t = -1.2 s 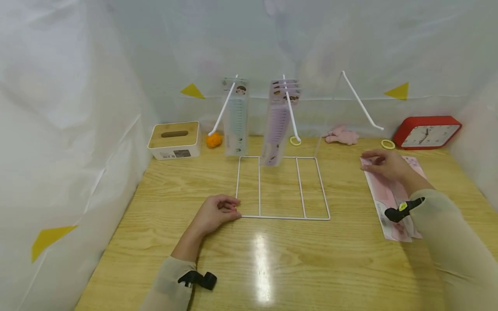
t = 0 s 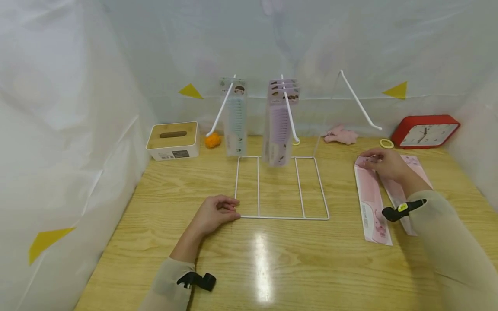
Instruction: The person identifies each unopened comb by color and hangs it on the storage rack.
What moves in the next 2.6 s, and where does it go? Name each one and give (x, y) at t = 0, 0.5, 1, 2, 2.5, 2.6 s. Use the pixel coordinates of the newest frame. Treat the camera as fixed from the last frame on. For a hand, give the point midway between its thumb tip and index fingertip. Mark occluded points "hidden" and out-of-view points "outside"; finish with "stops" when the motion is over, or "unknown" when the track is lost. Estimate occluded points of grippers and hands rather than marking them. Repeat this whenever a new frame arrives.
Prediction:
pink comb in clear packaging: (372, 199) (374, 202) (375, 202) (363, 170) (346, 150) (343, 139)
right hand: (362, 159) (377, 151) (395, 163) (390, 126) (364, 106) (358, 98)

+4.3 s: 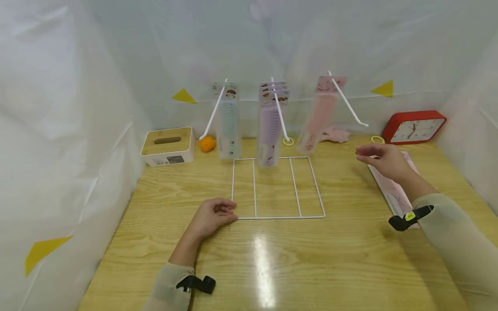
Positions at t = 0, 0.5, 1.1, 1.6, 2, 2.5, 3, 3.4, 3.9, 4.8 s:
pink comb in clear packaging: (391, 189) (389, 188) (387, 191) (386, 193) (379, 196) (363, 174) (359, 175) (347, 165) (353, 168) (324, 123)
right hand: (359, 154) (369, 157) (366, 160) (367, 156) (372, 151) (392, 145) (387, 126) (380, 126) (378, 125) (344, 87)

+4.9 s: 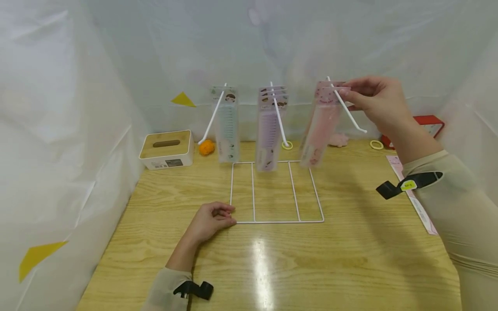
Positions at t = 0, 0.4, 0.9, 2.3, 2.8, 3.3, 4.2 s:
pink comb in clear packaging: (413, 196) (413, 196) (413, 196) (406, 188) (413, 189) (401, 200) (367, 182)
right hand: (343, 91) (361, 109) (379, 160) (388, 161) (390, 150) (394, 161) (376, 132)

